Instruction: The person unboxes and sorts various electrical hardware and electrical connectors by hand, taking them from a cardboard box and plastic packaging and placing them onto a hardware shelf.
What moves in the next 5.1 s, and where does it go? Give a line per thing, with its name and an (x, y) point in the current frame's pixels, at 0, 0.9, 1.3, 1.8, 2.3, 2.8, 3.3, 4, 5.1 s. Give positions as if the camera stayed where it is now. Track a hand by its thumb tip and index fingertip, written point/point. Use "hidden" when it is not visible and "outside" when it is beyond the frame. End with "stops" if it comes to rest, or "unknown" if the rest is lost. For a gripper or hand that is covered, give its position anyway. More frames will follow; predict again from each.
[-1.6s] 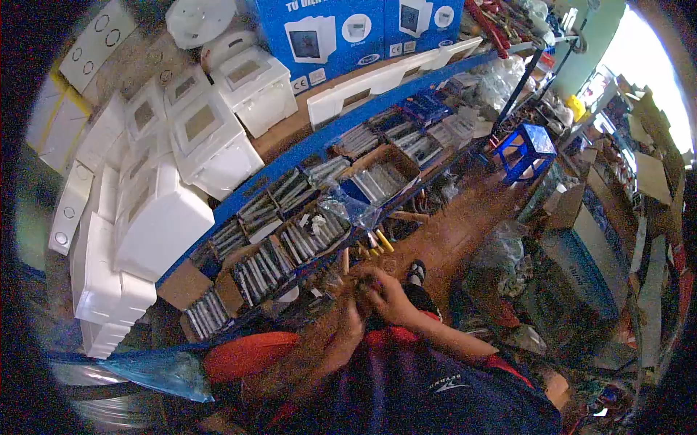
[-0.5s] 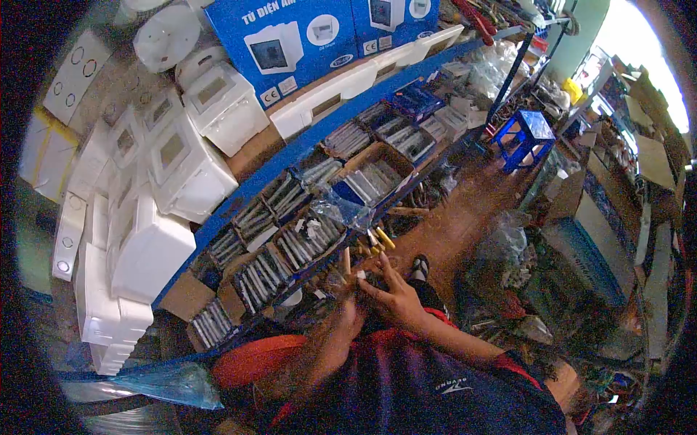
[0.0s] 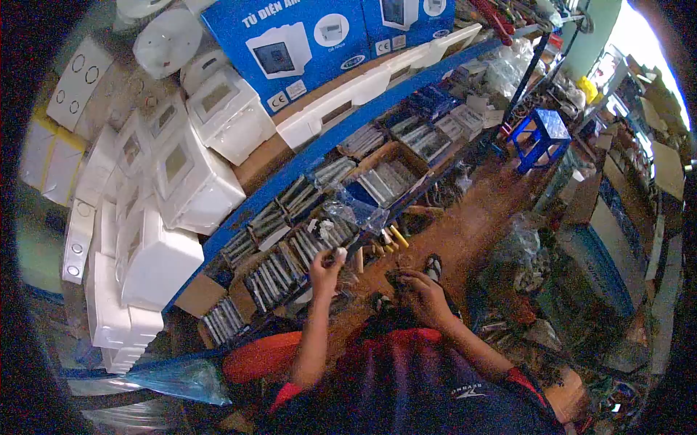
small dark electrical part: (396, 279) (423, 274) (414, 274) (369, 283) (374, 286) (383, 293) (389, 284) (390, 276) (396, 282)
white plug connector: (340, 254) (327, 222) hidden hidden hidden hidden hidden hidden hidden
white plug connector: hidden hidden (371, 262) (369, 277) (366, 294) (367, 301) (377, 299) (378, 288) (384, 293)
left hand: (343, 258)/(332, 253) (331, 224)/(319, 215) (366, 261)/(362, 262) (372, 294)/(369, 278) (373, 304)/(368, 290) (355, 299)/(365, 285) (376, 304)/(376, 282) (379, 304)/(375, 282) (372, 301)/(374, 291)
right hand: (406, 293)/(402, 281) (430, 285)/(430, 270) (415, 275)/(412, 260) (376, 274)/(366, 262) (375, 276)/(372, 283) (375, 303)/(365, 288) (380, 290)/(376, 289) (386, 282)/(384, 273) (387, 288)/(382, 288)

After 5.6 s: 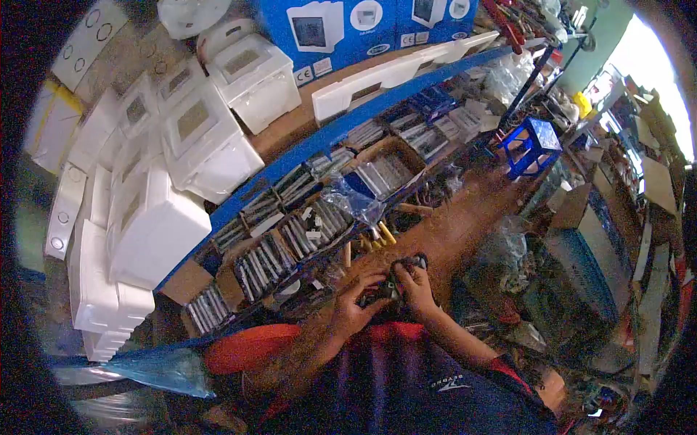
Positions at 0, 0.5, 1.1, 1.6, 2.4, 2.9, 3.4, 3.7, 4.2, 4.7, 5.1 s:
small dark electrical part: (400, 272) (399, 277) (396, 276) (398, 272) (398, 273) (396, 271) (414, 264) (424, 258) (415, 267) (418, 259) (382, 249)
white plug connector: (390, 285) (387, 280) (377, 284) (379, 280) (381, 281) (372, 278) (329, 240) (327, 233) stops
white plug connector: hidden hidden hidden hidden hidden hidden hidden hidden hidden (310, 215) (310, 234)
left hand: (387, 299)/(381, 276) (384, 298)/(383, 273) (379, 298)/(375, 273) (378, 295)/(376, 274) (380, 293)/(373, 269) (358, 281)/(370, 267) (334, 247)/(322, 237) (331, 238)/(319, 228) (361, 239)/(363, 233) (312, 220)/(307, 209) (317, 237)/(307, 229)
right hand: (397, 267)/(391, 275) (386, 288)/(383, 274) (385, 279)/(382, 271) (385, 274)/(382, 269) (388, 273)/(383, 275) (387, 271)/(383, 271) (407, 265)/(403, 266) (420, 258)/(414, 261) (401, 273)/(406, 264) (410, 263)/(409, 262) (371, 258)/(369, 250)

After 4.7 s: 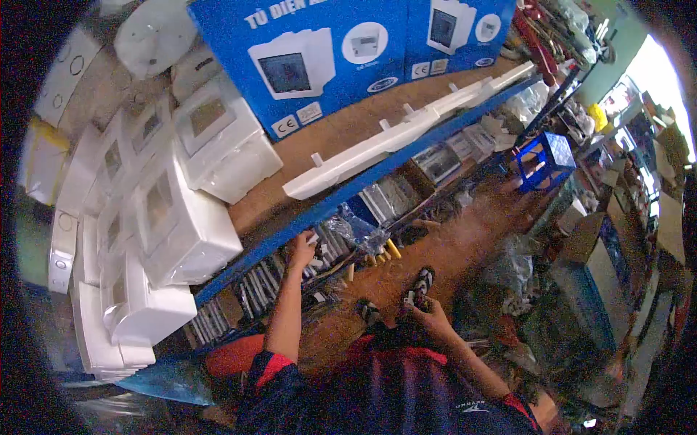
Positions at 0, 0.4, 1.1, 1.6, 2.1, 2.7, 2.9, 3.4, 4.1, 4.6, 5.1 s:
small dark electrical part: (417, 301) (382, 285) (358, 299) (369, 301) (392, 311) (375, 308) (373, 311) (385, 309) (387, 302) (370, 318) (375, 322)
white plug connector: (311, 238) (308, 266) (332, 305) (357, 316) (363, 322) (358, 322) (361, 328) (368, 341) (358, 330) (355, 326) (359, 325)
left hand: (313, 243)/(308, 232) (316, 271)/(305, 261) (337, 313)/(328, 297) (357, 323)/(353, 307) (368, 332)/(355, 314) (360, 333)/(355, 320) (363, 341)/(354, 329) (361, 345)/(361, 338) (365, 341)/(351, 330) (359, 335)/(353, 313) (362, 335)/(357, 316)
right hand: (408, 306)/(407, 302) (370, 294)/(368, 285) (366, 278)/(338, 282) (365, 301)/(364, 298) (406, 291)/(385, 295) (364, 311)/(363, 307) (361, 318)/(362, 312) (373, 317)/(370, 302) (378, 305)/(373, 304) (358, 327)/(359, 307) (366, 325)/(363, 313)

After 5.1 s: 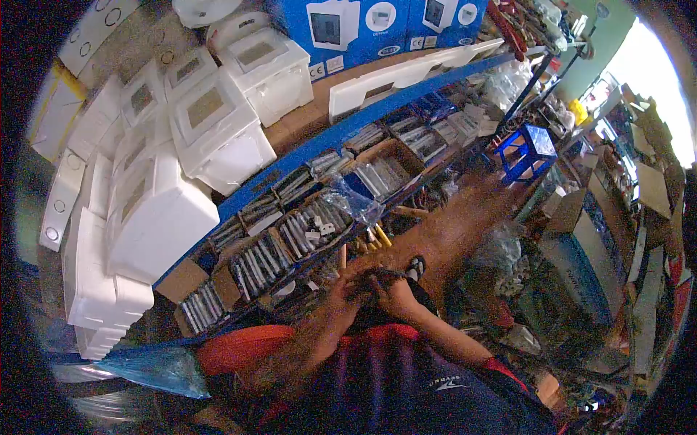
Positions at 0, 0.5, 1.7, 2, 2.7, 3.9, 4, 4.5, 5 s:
clear plastic bag of connectors: (354, 204) (354, 204) (354, 204) (354, 204) (345, 204) (371, 209) (370, 211) (385, 216) (388, 218)
small dark electrical part: (380, 279) (384, 264) (422, 280) (427, 272) (434, 248) (420, 220) (420, 224) (428, 229) (425, 234)
white plug connector: (365, 283) hidden (318, 219) hidden hidden hidden hidden hidden hidden
left hand: (368, 293)/(362, 275) (365, 279)/(361, 265) (331, 241)/(325, 220) (331, 243)/(321, 220) (303, 188)/(305, 191) (343, 198)/(344, 200) (352, 205)/(351, 202) (372, 223)/(373, 211) (379, 218)/(384, 196)
right hand: (371, 283)/(368, 271) (378, 263)/(375, 259) (414, 277)/(414, 285) (420, 267)/(419, 274) (428, 244)/(422, 250) (407, 220)/(404, 222) (405, 227)/(403, 221) (417, 227)/(415, 223) (408, 244)/(411, 222)

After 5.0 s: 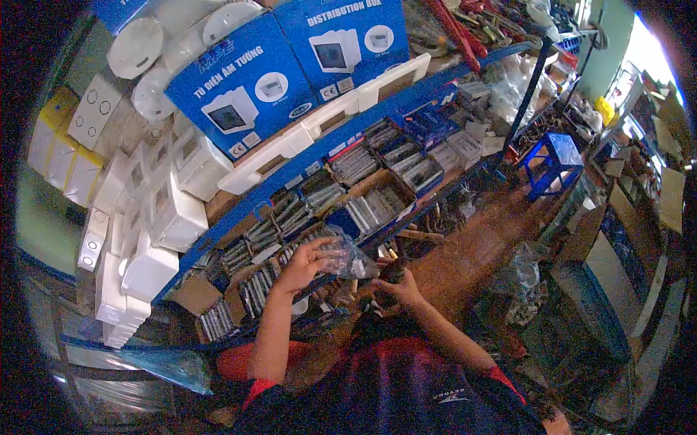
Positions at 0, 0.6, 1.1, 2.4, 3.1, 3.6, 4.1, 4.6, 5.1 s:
clear plastic bag of connectors: (351, 258) (379, 252) (362, 238) (373, 241) (379, 246) (366, 242) (360, 239) (360, 241) (361, 254)
left hand: (329, 262)/(337, 241) (323, 246)/(334, 234) (358, 279)/(356, 264) (366, 283)/(360, 264) (373, 280)/(367, 262) (367, 272)/(364, 263) (366, 272)/(364, 263) (370, 279)/(364, 264) (362, 271)/(357, 260)

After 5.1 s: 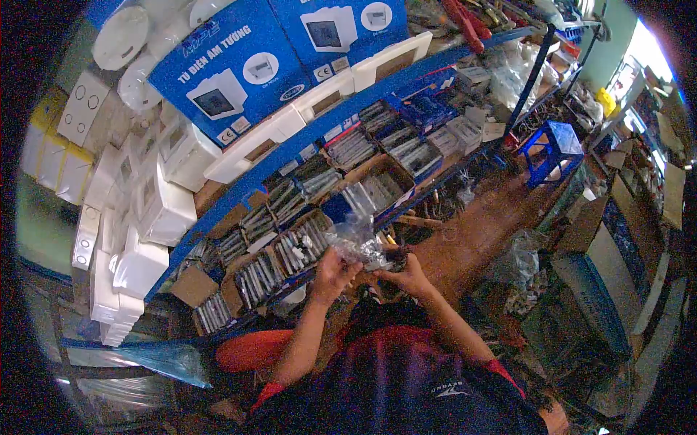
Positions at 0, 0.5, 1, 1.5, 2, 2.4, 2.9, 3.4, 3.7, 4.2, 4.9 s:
clear plastic bag of connectors: (358, 243) (345, 240) (357, 230) (357, 230) (368, 233) (372, 228) (365, 242) (360, 248) (362, 249) (360, 250) (351, 252)
small dark electrical part: (396, 259) (388, 264) (393, 262) (398, 265) (405, 260) (411, 260) (405, 262) (400, 263) (402, 262) (402, 261) (386, 263)
white plug connector: hidden hidden hidden hidden hidden (306, 242) (311, 220) (342, 238) (358, 251) (365, 259) hidden
left hand: (359, 261)/(354, 250) (345, 253)/(344, 247) (372, 271)/(362, 256) (368, 269)/(359, 256) (358, 273)/(352, 253) (307, 247)/(304, 229) (313, 230)/(311, 214) (333, 246)/(337, 230) (342, 252)/(347, 238) (342, 261)/(348, 247) (343, 250)/(334, 254)
right hand: (376, 275)/(380, 248) (367, 277)/(372, 250) (368, 272)/(380, 252) (375, 276)/(386, 254) (384, 272)/(391, 245) (389, 273)/(397, 247) (386, 276)/(393, 253) (380, 276)/(383, 253) (382, 274)/(387, 253) (382, 272)/(384, 249) (366, 278)/(368, 253)

